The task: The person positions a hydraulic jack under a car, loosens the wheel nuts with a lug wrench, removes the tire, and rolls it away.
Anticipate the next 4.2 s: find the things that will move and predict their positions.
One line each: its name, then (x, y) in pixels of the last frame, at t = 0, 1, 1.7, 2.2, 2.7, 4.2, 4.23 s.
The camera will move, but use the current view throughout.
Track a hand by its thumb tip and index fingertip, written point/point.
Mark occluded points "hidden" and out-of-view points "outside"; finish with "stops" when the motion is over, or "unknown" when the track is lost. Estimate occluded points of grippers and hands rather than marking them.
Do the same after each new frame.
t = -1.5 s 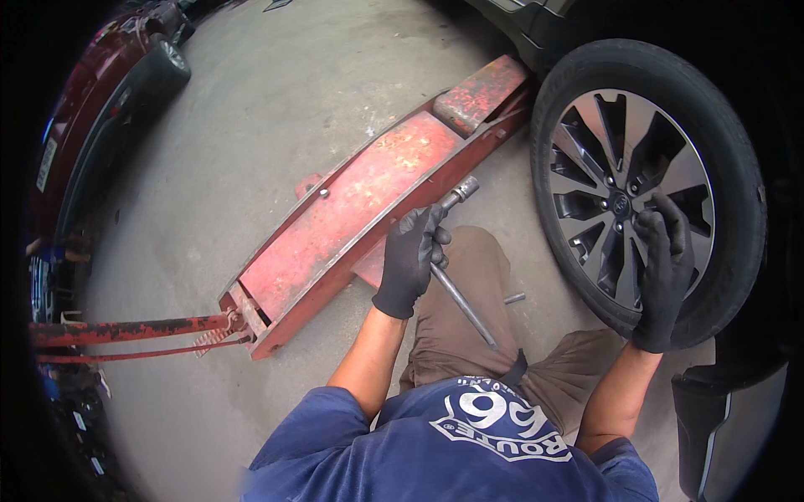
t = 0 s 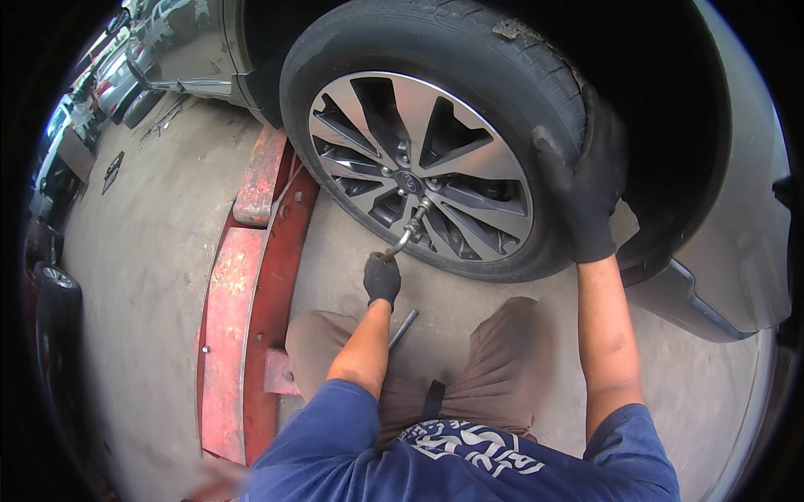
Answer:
L-shaped metal lug wrench: (391, 252) (446, 257) (372, 208) (421, 283) (380, 190) (399, 267) (412, 274)
chrome socket with extension: (421, 211) (421, 210) (424, 209) (413, 220) (434, 199) (417, 215) (417, 215)
left hand: (391, 252)/(383, 258) (461, 240)/(482, 254) (354, 146)/(350, 124) (435, 292)/(455, 299) (422, 223)/(435, 201) (395, 254)/(389, 261) (424, 270)/(423, 283)

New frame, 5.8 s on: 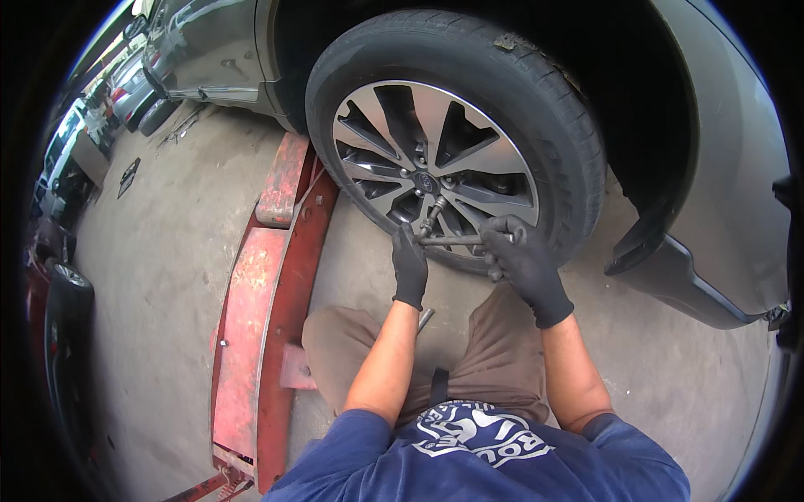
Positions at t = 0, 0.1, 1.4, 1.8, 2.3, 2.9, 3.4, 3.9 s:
L-shaped metal lug wrench: (455, 240) (450, 233) (448, 237) (394, 182) (459, 260) (414, 205) (432, 265) (409, 204)
chrome socket with extension: (436, 210) (437, 209) (433, 207) (437, 206) (440, 204) (425, 222) (437, 205) (428, 216)
left hand: (411, 223)/(423, 225) (420, 244)/(416, 237) (416, 233)/(412, 226) (428, 223)/(433, 207) (430, 210)/(442, 208) (450, 262)/(447, 252) (429, 222)/(436, 228) (426, 248)/(416, 230)
right hand: (496, 240)/(489, 241) (469, 216)/(469, 221) (468, 222)/(466, 232) (391, 155)/(397, 151) (485, 260)/(489, 255) (399, 183)/(413, 178) (486, 222)/(491, 214) (397, 167)/(395, 169)

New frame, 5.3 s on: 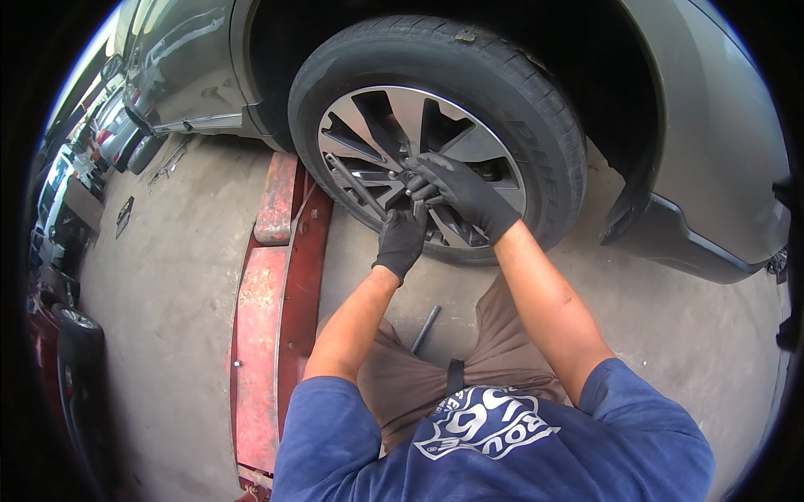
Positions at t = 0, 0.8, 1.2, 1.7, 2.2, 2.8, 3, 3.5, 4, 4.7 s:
L-shaped metal lug wrench: (361, 190) (368, 238) (272, 322) (287, 417) (342, 441) (277, 338) (343, 242) (351, 230) (399, 221) (439, 246)
chrome socket with extension: (418, 201) (400, 226) (282, 291) (285, 383) (345, 415) (283, 283) (354, 214) (408, 198) stops
chrome lug nut: hidden hidden (354, 267) (332, 279) (282, 341) (247, 388) stops
left hand: (417, 220)/(414, 204) (376, 229)/(374, 246) (266, 313)/(281, 318) (276, 401)/(291, 405) (339, 429)/(351, 434) (290, 324)/(285, 322) (353, 237)/(347, 244) (408, 218)/(397, 208) (411, 209)/(404, 215) (435, 232)/(461, 242)
right hand: (419, 165)/(410, 172) (420, 199)/(391, 215) (354, 247)/(336, 249) (330, 290)/(315, 263) (271, 343)/(276, 342) (472, 95)/(477, 61) (521, 60)/(533, 36) (519, 73)/(532, 47) (516, 74)/(534, 48) (512, 80)/(529, 52)

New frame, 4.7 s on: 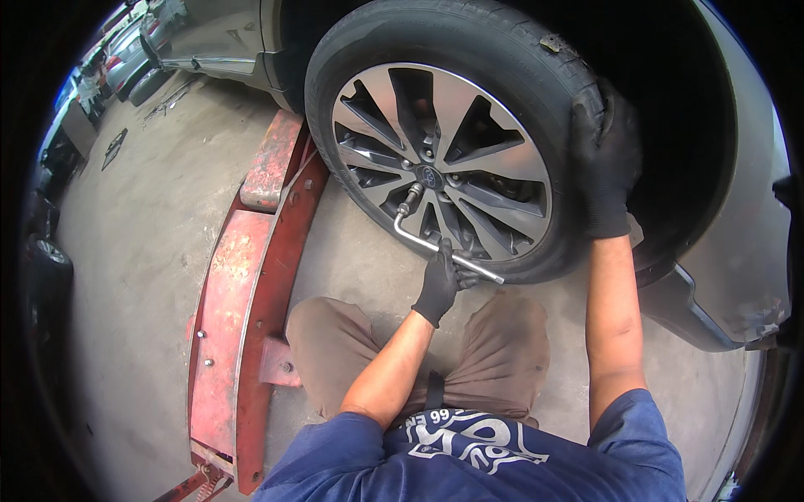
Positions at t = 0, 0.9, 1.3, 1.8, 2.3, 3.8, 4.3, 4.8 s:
L-shaped metal lug wrench: (437, 250) (380, 173) (408, 255) (372, 242) (360, 226) (365, 230) (392, 226) (403, 257)
chrome socket with extension: (412, 196) (408, 196) (406, 195) (388, 193) (395, 191) (391, 195) (417, 192) (401, 195)
left hand: (437, 235)/(460, 250) (393, 203)/(406, 192) (426, 278)/(423, 266) (377, 268)/(376, 251) (364, 225)/(362, 210) (376, 258)/(348, 251) (374, 200)/(416, 211) (412, 245)/(419, 261)

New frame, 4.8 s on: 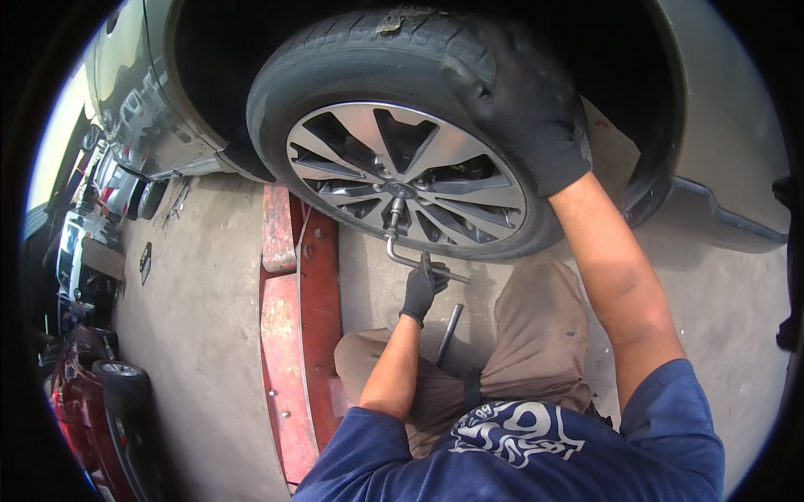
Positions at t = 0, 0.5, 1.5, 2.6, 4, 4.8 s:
L-shaped metal lug wrench: (421, 266) (375, 255) (389, 248) (434, 340) hidden hidden
chrome socket with extension: (397, 211) (396, 211) (398, 210) (433, 297) stops
chrome lug nut: hidden hidden hidden hidden (308, 353) (287, 417)
left hand: (424, 252)/(439, 263) (380, 258)/(367, 243) (384, 244)/(391, 248) (407, 282)/(423, 290) (323, 360)/(321, 367) (290, 451)/(293, 455)
right hand: (456, 69)/(484, 23) (448, 68)/(474, 22) (449, 69)/(472, 23) (507, 221)/(515, 172) (441, 336)/(429, 290) (436, 305)/(442, 288)

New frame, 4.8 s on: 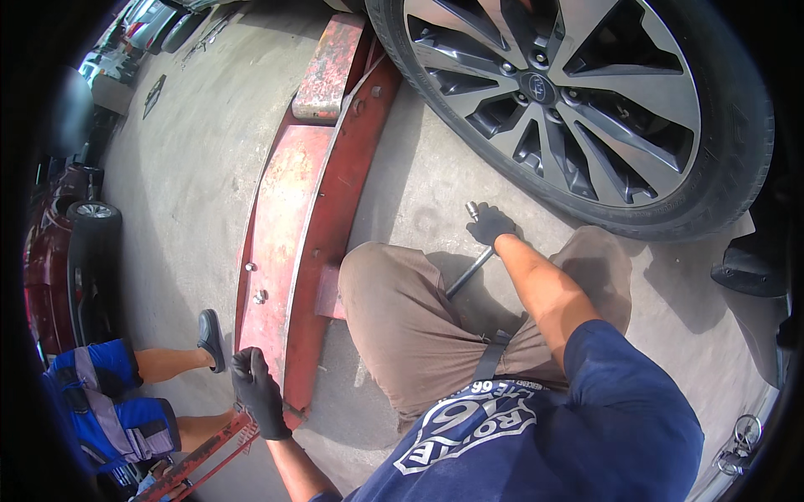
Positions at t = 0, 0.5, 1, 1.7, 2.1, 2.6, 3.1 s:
L-shaped metal lug wrench: hidden (266, 343) (339, 309) (378, 322) (360, 348) (343, 314) (444, 157)
chrome socket with extension: (474, 211) (386, 209) (406, 236) (415, 298) (396, 312) (417, 269) (479, 97)
left hand: (254, 352)/(256, 356) (235, 335)/(241, 314) (358, 281)/(340, 256) (412, 308)/(397, 297) (411, 343)/(394, 324) (378, 295)/(366, 271) (468, 113)/(455, 121)
right hand: (472, 226)/(485, 210) (377, 227)/(372, 220) (373, 270)/(385, 274) (403, 289)/(361, 231) (408, 325)/(388, 294) (441, 285)/(424, 149) unknown

